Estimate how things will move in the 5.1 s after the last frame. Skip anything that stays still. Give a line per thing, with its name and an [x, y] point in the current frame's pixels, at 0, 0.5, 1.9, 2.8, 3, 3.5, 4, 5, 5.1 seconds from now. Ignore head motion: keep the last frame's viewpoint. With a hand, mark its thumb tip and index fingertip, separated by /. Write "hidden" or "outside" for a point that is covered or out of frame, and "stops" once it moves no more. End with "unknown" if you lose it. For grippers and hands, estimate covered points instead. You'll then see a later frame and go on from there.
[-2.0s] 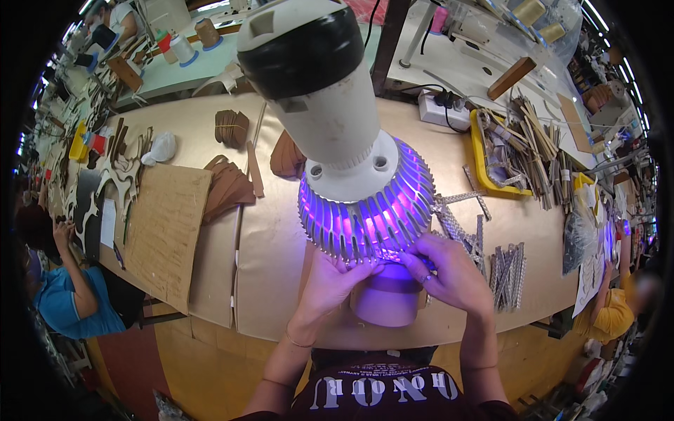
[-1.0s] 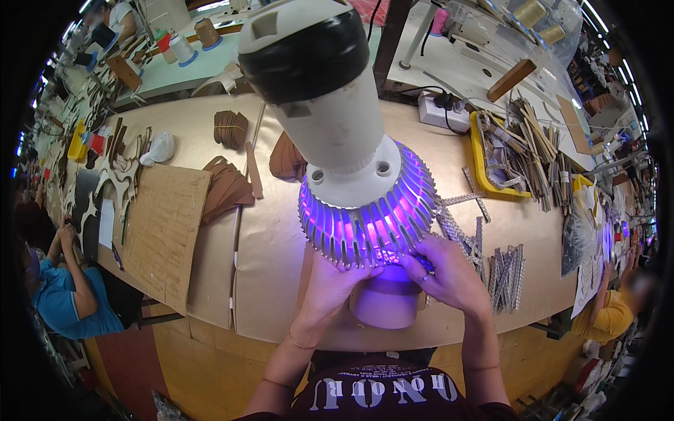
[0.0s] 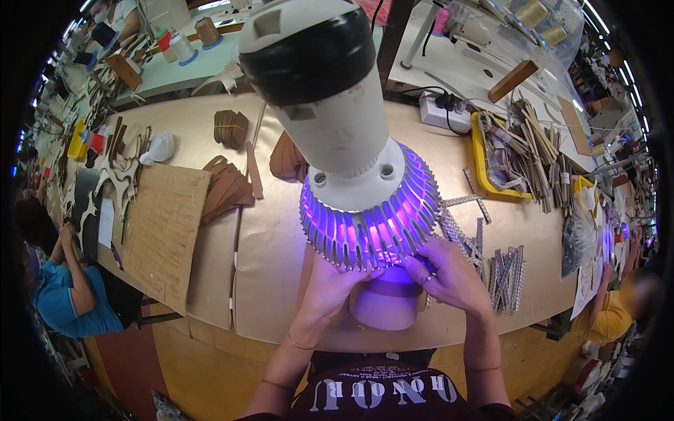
silver braided strip: [389, 258] [389, 259] [399, 259] [405, 267] [405, 266] [401, 266] [398, 267] [405, 221] [405, 221]
left hand: [368, 260]/[369, 247] [366, 255]/[367, 240] [376, 287]/[381, 266] [393, 305]/[395, 274] [397, 306]/[394, 271] [397, 312]/[393, 273] [407, 320]/[389, 276] [353, 280]/[350, 261] [356, 282]/[353, 265]
right hand: [405, 261]/[409, 259] [402, 261]/[408, 259] [414, 263]/[421, 265] [428, 270]/[429, 276] [428, 269]/[429, 275] [418, 267]/[418, 270] [411, 268]/[416, 272] [412, 286]/[421, 281] [410, 289]/[420, 285]

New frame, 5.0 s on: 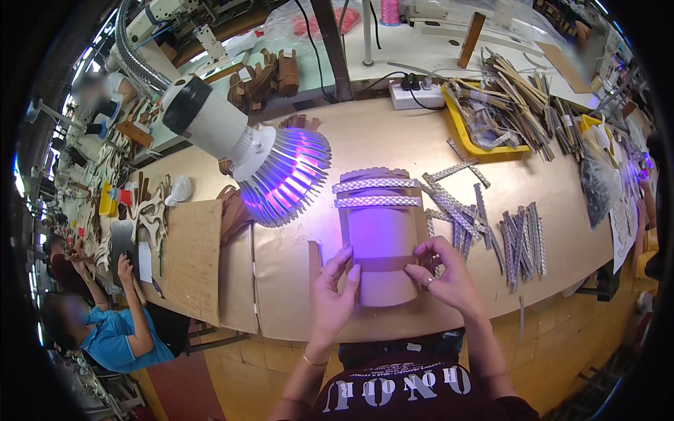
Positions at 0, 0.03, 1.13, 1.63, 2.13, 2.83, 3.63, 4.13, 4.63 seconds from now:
brown leather strip: [382, 263] [382, 264] [386, 231] stops
left hand: [353, 264]/[349, 247] [356, 266]/[353, 251] [332, 268]/[329, 260] [376, 290]/[379, 285] [383, 289]/[387, 287] [412, 309]/[419, 299] [318, 355]/[323, 357] stops
right hand: [412, 261]/[421, 255] [410, 265]/[420, 258] [540, 244]/[546, 244] [538, 250]/[539, 251] [534, 249]/[535, 249] [547, 254]/[545, 252] [522, 250]/[526, 253] [524, 249]/[526, 250] [520, 243]/[524, 246]

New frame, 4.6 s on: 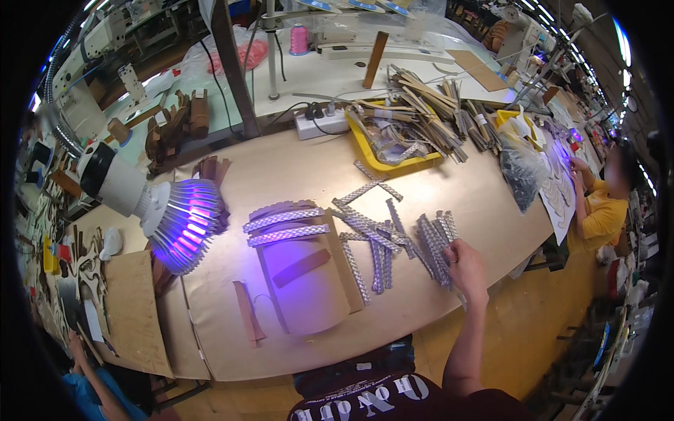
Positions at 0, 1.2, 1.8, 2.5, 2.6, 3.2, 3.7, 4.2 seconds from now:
silver braided strip: hidden [476, 233] [351, 274] [302, 282] [302, 288] [396, 317] [377, 319] [378, 320]
left hand: [282, 393]/[288, 392] [445, 265]/[441, 234] [338, 283]/[321, 247] [264, 279]/[255, 258] [277, 285]/[259, 259] [389, 326]/[396, 296] [398, 357]/[395, 323] [399, 354]/[397, 321]
right hand: [447, 248]/[452, 249] [481, 243]/[479, 236] [370, 280]/[382, 270] [338, 296]/[342, 276] [337, 306]/[342, 286] [408, 310]/[409, 298] [418, 316]/[424, 310] [415, 314]/[419, 310]

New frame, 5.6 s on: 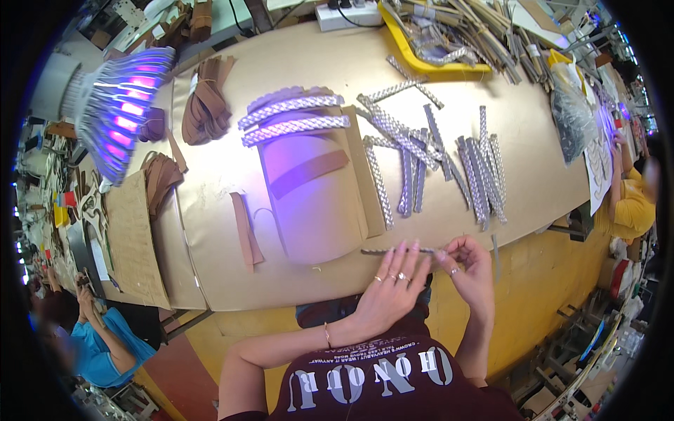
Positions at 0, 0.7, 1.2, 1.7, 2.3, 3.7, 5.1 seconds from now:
silver braided strip: [400, 252] [325, 167] [329, 168] [294, 172] hidden [289, 178] [283, 175]
brown leather strip: [309, 171] [309, 171] [307, 178] [290, 178] [296, 172] hidden hidden
left hand: [419, 287]/[427, 254] [302, 211]/[270, 184] [295, 180]/[293, 176] [283, 181]/[279, 160] [284, 181]/[276, 162] [295, 182]/[291, 169] [284, 202]/[270, 177]
right hand: [439, 257]/[448, 251] [363, 184]/[365, 171] [368, 170]/[363, 164] [330, 166]/[346, 164] [331, 156]/[335, 158] [317, 165]/[322, 155] [304, 173]/[311, 155]

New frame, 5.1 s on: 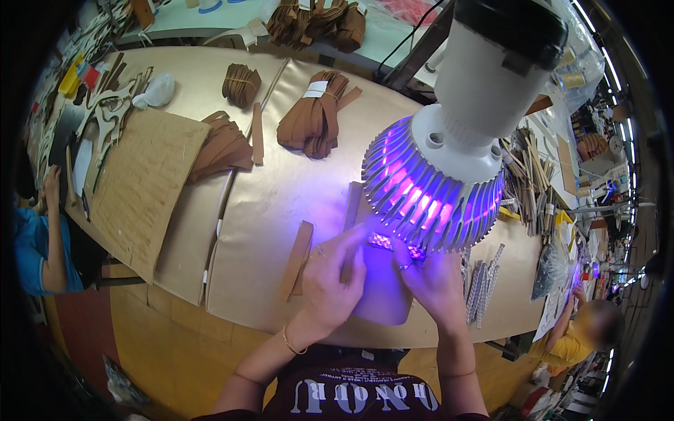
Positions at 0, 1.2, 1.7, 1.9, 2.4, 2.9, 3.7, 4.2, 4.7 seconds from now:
silver braided strip: [392, 245] [410, 248] [399, 246] [396, 245] [392, 244] [418, 217] [429, 223] stops
brown leather strip: hidden hidden hidden hidden hidden hidden hidden [385, 299] [429, 279]
brown leather strip: [296, 260] [296, 260] [296, 260] [296, 260] [296, 260] [299, 257] [305, 251] [362, 289] [294, 254]
left hand: [361, 258]/[363, 233] [358, 263]/[370, 247] [353, 263]/[362, 247] [351, 263]/[360, 246] [350, 266]/[358, 247] [308, 237]/[303, 214] [300, 246]/[300, 234] [348, 281]/[351, 271] [351, 280]/[350, 241]
right hand: [396, 248]/[406, 236] [433, 251]/[434, 260] [422, 244]/[417, 256] [417, 244]/[413, 256] [412, 242]/[411, 251] [448, 209]/[451, 226] [382, 299]/[395, 289] [387, 300]/[395, 291] [444, 273]/[447, 254]

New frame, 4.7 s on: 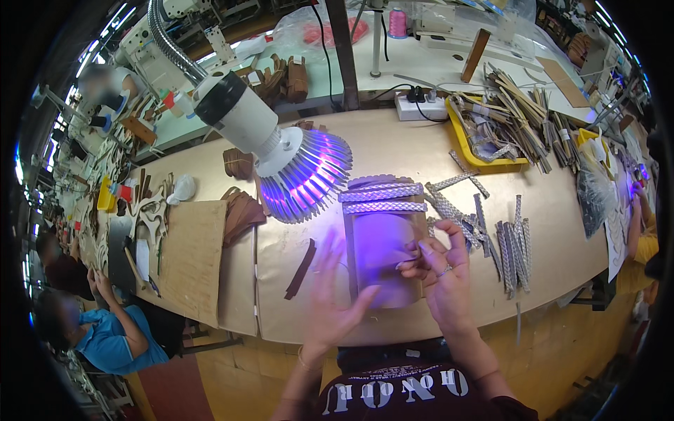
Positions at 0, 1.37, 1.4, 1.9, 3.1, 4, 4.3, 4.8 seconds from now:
brown leather strip: [406, 256] [388, 236] stops
brown leather strip: [301, 269] [304, 264] [305, 261] [339, 289] [388, 293] [377, 265] [380, 261] [387, 261]
left hand: [359, 280]/[342, 247] [320, 246]/[314, 240] [314, 250]/[307, 244] [343, 282]/[326, 258] [357, 316]/[348, 279] [350, 262]/[338, 248] [351, 263]/[338, 251] [354, 260]/[347, 242]
right hand: [429, 247]/[430, 228] [429, 257]/[435, 235] [432, 256]/[439, 234] [376, 294]/[381, 280] [417, 319]/[421, 306] [408, 261]/[412, 246] [409, 256]/[416, 240] [415, 262]/[420, 242]

